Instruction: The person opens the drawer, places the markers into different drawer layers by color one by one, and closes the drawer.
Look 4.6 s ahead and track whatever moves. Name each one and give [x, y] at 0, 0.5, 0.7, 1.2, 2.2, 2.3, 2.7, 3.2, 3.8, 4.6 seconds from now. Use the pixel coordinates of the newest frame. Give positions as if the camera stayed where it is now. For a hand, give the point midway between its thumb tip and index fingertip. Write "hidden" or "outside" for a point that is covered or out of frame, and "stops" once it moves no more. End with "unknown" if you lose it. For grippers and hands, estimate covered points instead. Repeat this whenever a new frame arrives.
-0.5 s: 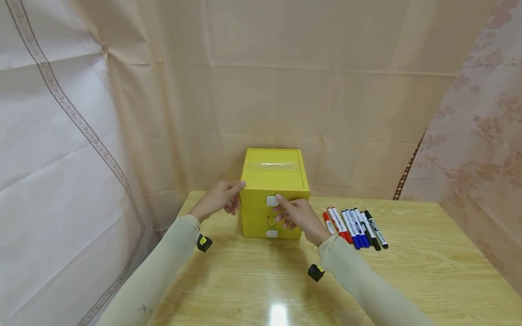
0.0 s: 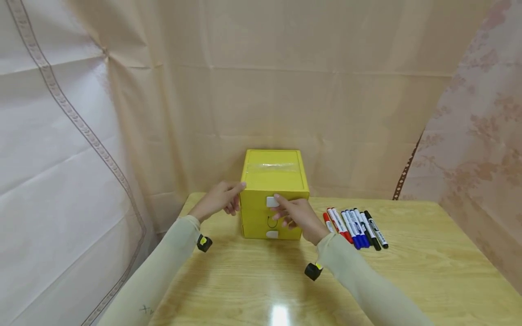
yellow drawer with white handle: [274, 201] [274, 202] [275, 204] [275, 208] [274, 215] [274, 216] [275, 219] stops
right hand: [274, 204] [275, 205] [275, 208] [275, 215] [276, 227] [276, 229] [277, 233] [280, 238] [306, 251] [341, 246]

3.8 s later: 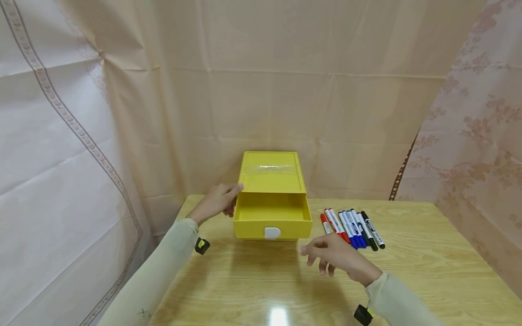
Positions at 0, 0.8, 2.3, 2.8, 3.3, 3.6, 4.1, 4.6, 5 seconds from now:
red-capped white marker: [327, 227] [327, 227] [327, 227] [328, 231] [331, 226] [333, 223] [333, 211] [330, 204] [327, 200]
right hand: [303, 252] [338, 246] [337, 251] [340, 250] [344, 247] [347, 241] [347, 232] [345, 225] [343, 221]

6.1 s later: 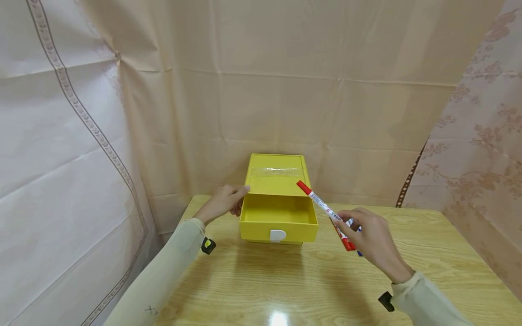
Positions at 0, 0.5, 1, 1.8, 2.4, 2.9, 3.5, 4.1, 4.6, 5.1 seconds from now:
red-capped white marker: [317, 200] [308, 200] [296, 204] [286, 214] [295, 224] hidden hidden hidden hidden hidden
right hand: [335, 221] [328, 218] [317, 217] [310, 218] [307, 219] [311, 220] [325, 218] [336, 226] [340, 230] [344, 235]

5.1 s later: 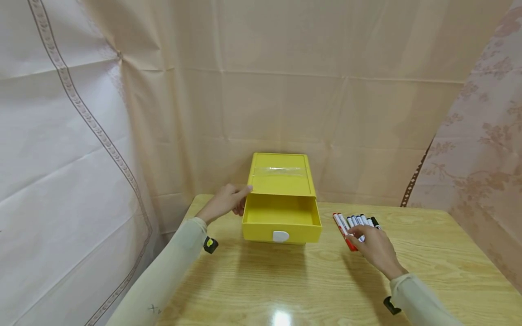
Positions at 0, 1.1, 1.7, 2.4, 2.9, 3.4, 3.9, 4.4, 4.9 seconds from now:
red-capped white marker: [343, 232] [343, 232] [343, 232] [342, 231] [339, 232] [341, 226] [345, 220] [346, 214] [346, 210]
right hand: [348, 235] [352, 248] [355, 251] [352, 250] [354, 251] [354, 246] [355, 240] [359, 233] [359, 228]

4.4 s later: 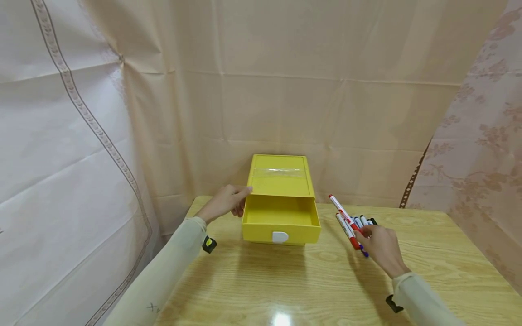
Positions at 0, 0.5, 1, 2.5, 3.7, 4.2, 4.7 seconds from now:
red-capped white marker: [343, 214] [343, 209] [342, 204] [315, 207] [304, 224] [300, 223] [287, 221]
right hand: [357, 233] [358, 229] [356, 225] [335, 226] [322, 220] [323, 221] [318, 223]

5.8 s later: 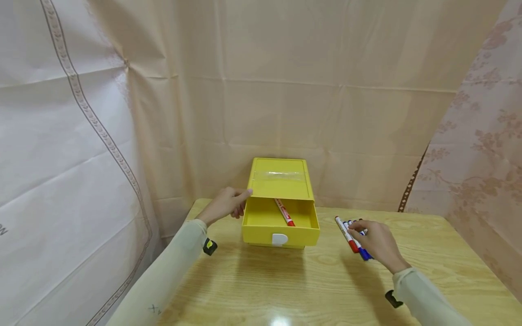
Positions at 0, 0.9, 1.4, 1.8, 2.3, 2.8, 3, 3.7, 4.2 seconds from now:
right hand: [349, 231] [356, 242] [354, 248] [354, 247] [354, 249] stops

